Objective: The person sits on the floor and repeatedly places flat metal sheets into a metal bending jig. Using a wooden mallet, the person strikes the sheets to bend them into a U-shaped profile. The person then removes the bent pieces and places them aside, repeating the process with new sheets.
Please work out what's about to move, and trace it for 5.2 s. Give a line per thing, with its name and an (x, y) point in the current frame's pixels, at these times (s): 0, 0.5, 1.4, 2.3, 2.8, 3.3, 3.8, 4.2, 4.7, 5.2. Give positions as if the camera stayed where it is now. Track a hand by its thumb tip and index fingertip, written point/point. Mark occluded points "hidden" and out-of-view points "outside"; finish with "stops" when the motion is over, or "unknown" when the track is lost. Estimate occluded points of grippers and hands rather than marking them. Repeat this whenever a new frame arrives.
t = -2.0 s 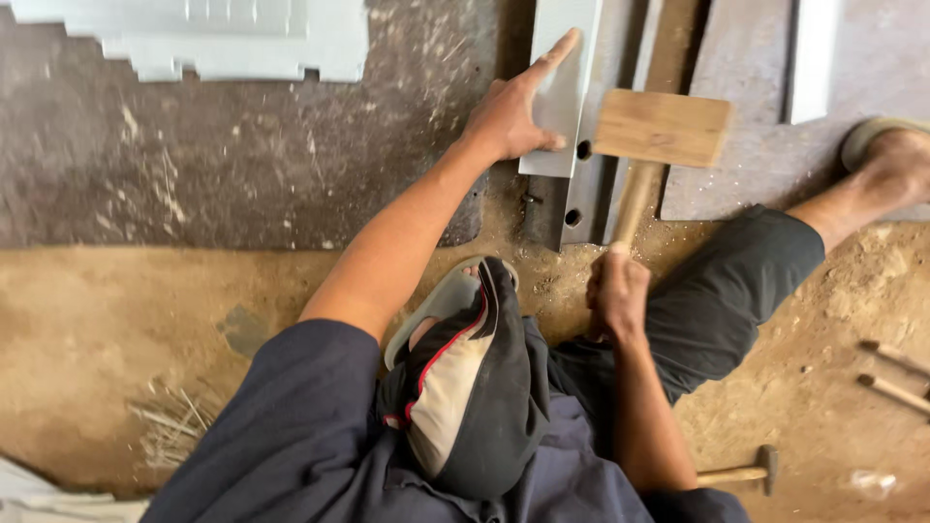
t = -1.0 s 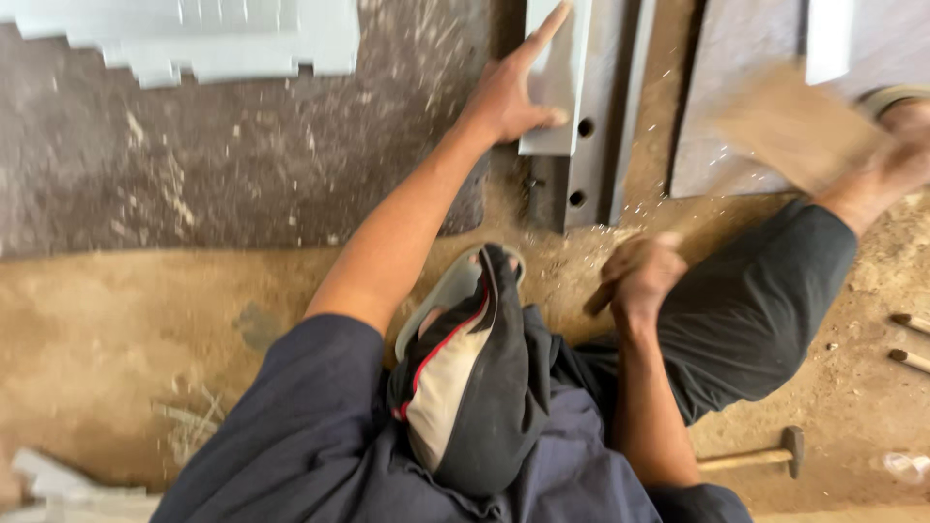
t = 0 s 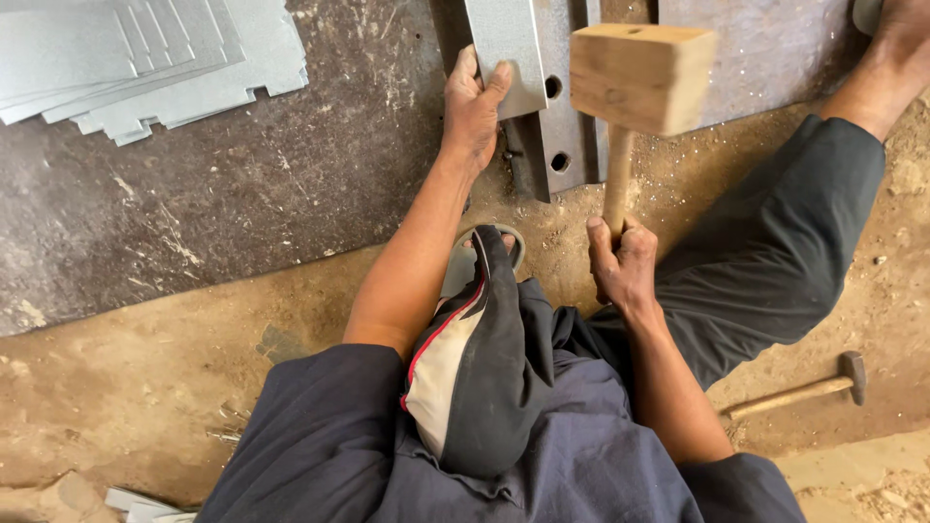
wooden mallet: (628, 116) (694, 174) (665, 93) (594, 12) (604, 27) outside outside outside (913, 21) outside
left hand: (509, 62)/(504, 42) (510, 64)/(502, 41) (511, 64)/(505, 46) (506, 99)/(498, 76) outside outside outside outside outside outside
right hand: (598, 215)/(600, 239) (593, 246)/(597, 264) (616, 220)/(603, 253) (535, 144)/(546, 160) (576, 148)/(575, 181) (650, 77)/(628, 100) (625, 134)/(617, 164) (672, 189)/(651, 216) (654, 112)/(630, 141) (652, 61)/(616, 101)

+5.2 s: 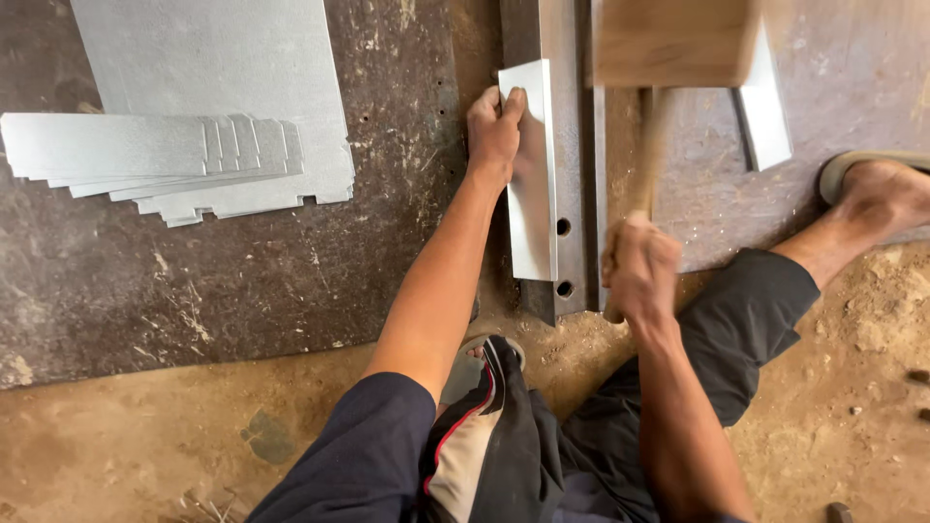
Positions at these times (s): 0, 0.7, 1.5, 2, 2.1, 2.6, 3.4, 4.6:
wooden mallet: (666, 76) (592, 178) (612, 170) (722, 180) (824, 289) (648, 235) (579, 246) (654, 122)
metal strip with folded long edge: (530, 171) (523, 186) (519, 154) (521, 166) (522, 170) (522, 177) (513, 152) (519, 155)
left hand: (522, 88)/(525, 99) (528, 150)/(488, 94) (526, 226)/(511, 133) (528, 225)/(510, 133) (530, 225)/(513, 133) (528, 223)/(509, 137) (527, 225)/(509, 131) (524, 160)/(504, 80)
right hand: (648, 222)/(617, 246) (540, 244)/(564, 269) (599, 267)/(590, 292) (643, 298)/(616, 312) (672, 334)/(637, 328) (598, 348)/(585, 370) (570, 356)/(570, 382) (625, 251)/(606, 274)

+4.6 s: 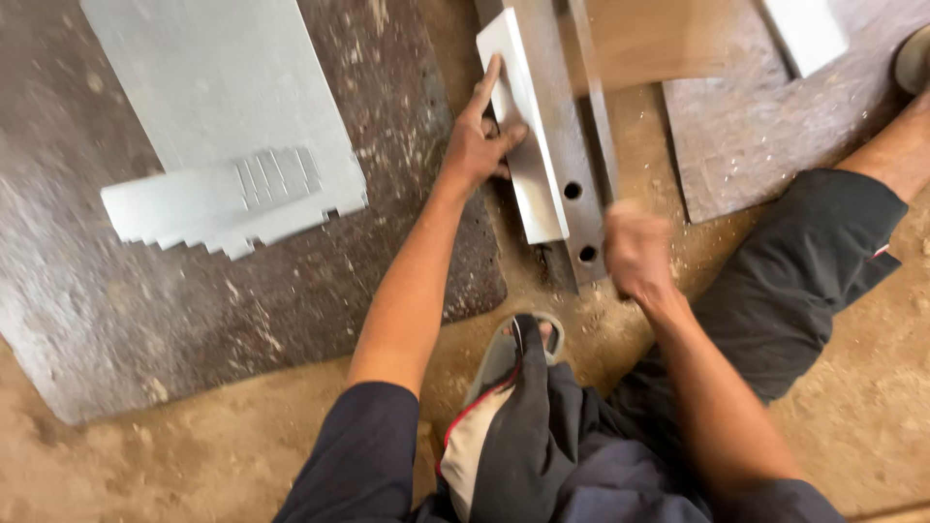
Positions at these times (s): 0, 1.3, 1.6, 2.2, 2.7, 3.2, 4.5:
wooden mallet: (651, 58) (656, 62) (584, 97) (597, 107) (732, 188) (691, 159) (714, 197)
metal strip with folded long edge: (523, 128) (522, 127) (521, 126) (505, 92) (515, 117) (509, 109) (604, 164)
left hand: (529, 132)/(491, 57) (524, 133)/(489, 60) (533, 147)/(490, 81) (539, 188)/(502, 115) (545, 188)/(503, 115) (541, 183)/(500, 114) (596, 216)/(598, 197)
right hand: (646, 204)/(631, 232) (617, 192)/(610, 232) (605, 201)/(616, 241) (628, 214)/(618, 248) (652, 252)/(629, 280) (648, 269)/(629, 304) (584, 279)/(641, 224)

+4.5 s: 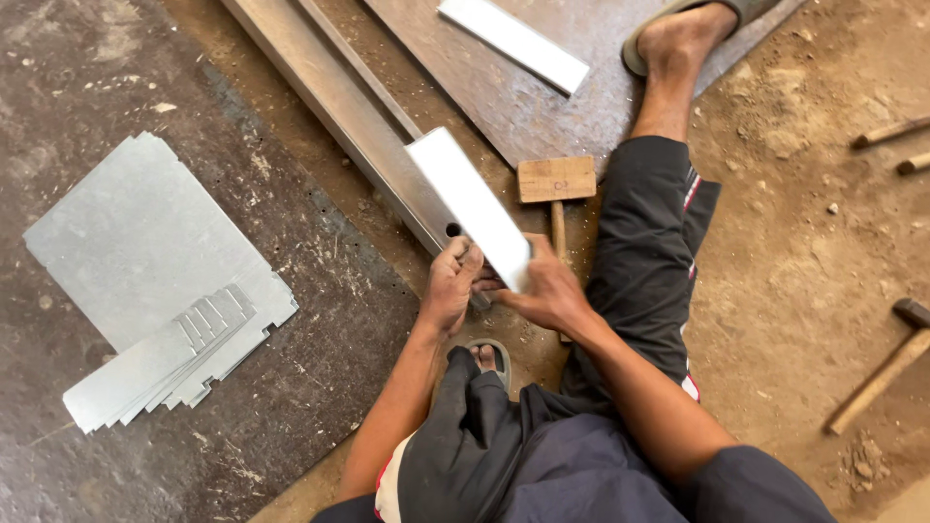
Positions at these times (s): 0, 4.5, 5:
flat metal strip with end tabs: (129, 378) hidden (365, 359)
left hand: (480, 246)/(479, 233) (290, 366)/(277, 358) (400, 334)/(405, 326)
right hand: (500, 300)/(526, 241) (571, 280)/(569, 261) (447, 323)/(446, 320)

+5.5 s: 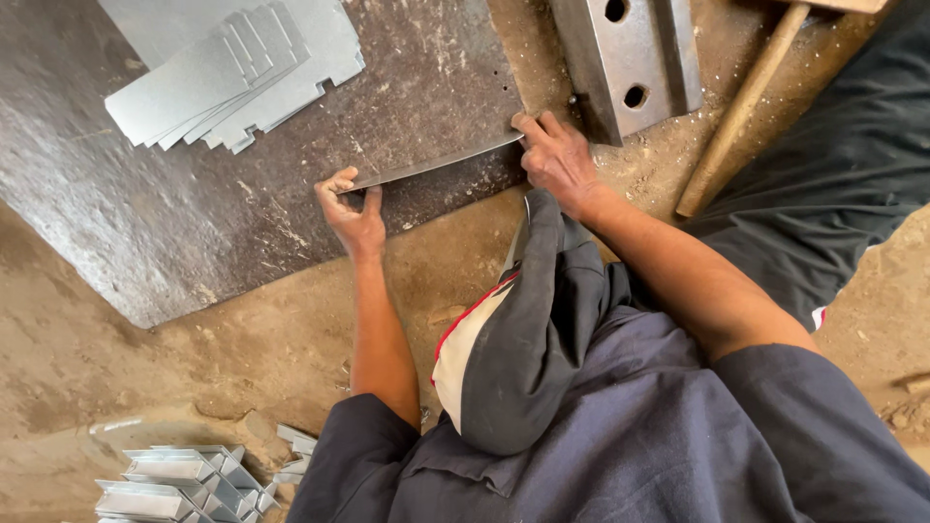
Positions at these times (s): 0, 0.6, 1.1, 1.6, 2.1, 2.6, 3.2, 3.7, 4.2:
wooden mallet: (777, 51) (777, 51) (777, 51) (777, 51) outside (682, 13) (917, 76) outside (716, 4)
flat metal strip with end tabs: (433, 164) (464, 109) (506, 61) (486, 73) (481, 67) stops
left hand: (378, 183)/(347, 185) (409, 157)/(354, 129) (487, 106)/(440, 47) (587, 86)/outside (581, 82)/outside (585, 83)/outside (577, 86)/outside (578, 85)/outside (581, 82)/outside
right hand: (536, 160)/(538, 158) (578, 88)/(582, 85) (605, 30)/(607, 22) (639, 36)/(653, 19) (767, 73)/(744, 110) (689, 133)/(691, 169) (709, 174)/(695, 194) (730, 134)/(698, 175) (705, 132)/(680, 170)

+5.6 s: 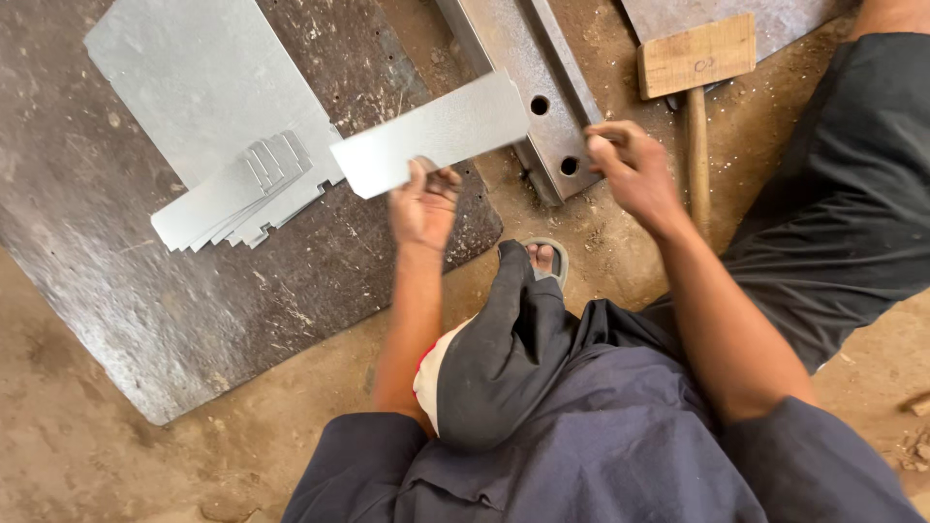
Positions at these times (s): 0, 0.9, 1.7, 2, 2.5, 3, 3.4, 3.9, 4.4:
wooden mallet: (696, 81) (696, 81) (598, 118) (599, 103) (674, 87) (582, 110) (688, 72) (685, 76) (675, 64)
flat metal strip with end tabs: (430, 134) (459, 167) (454, 163) stops
left hand: (413, 165)/(417, 157) (537, 171)/(504, 95) (540, 168)/(507, 93) (541, 166)/(507, 91) (535, 165)/(504, 93) stops
right hand: (599, 140)/(595, 130) (561, 135)/(570, 126) (633, 205)/(639, 239) (633, 202)/(643, 221) (652, 214)/(646, 236) (629, 211)/(632, 236) (651, 192)/(637, 223) (661, 183)/(643, 224) (667, 173)/(646, 214)

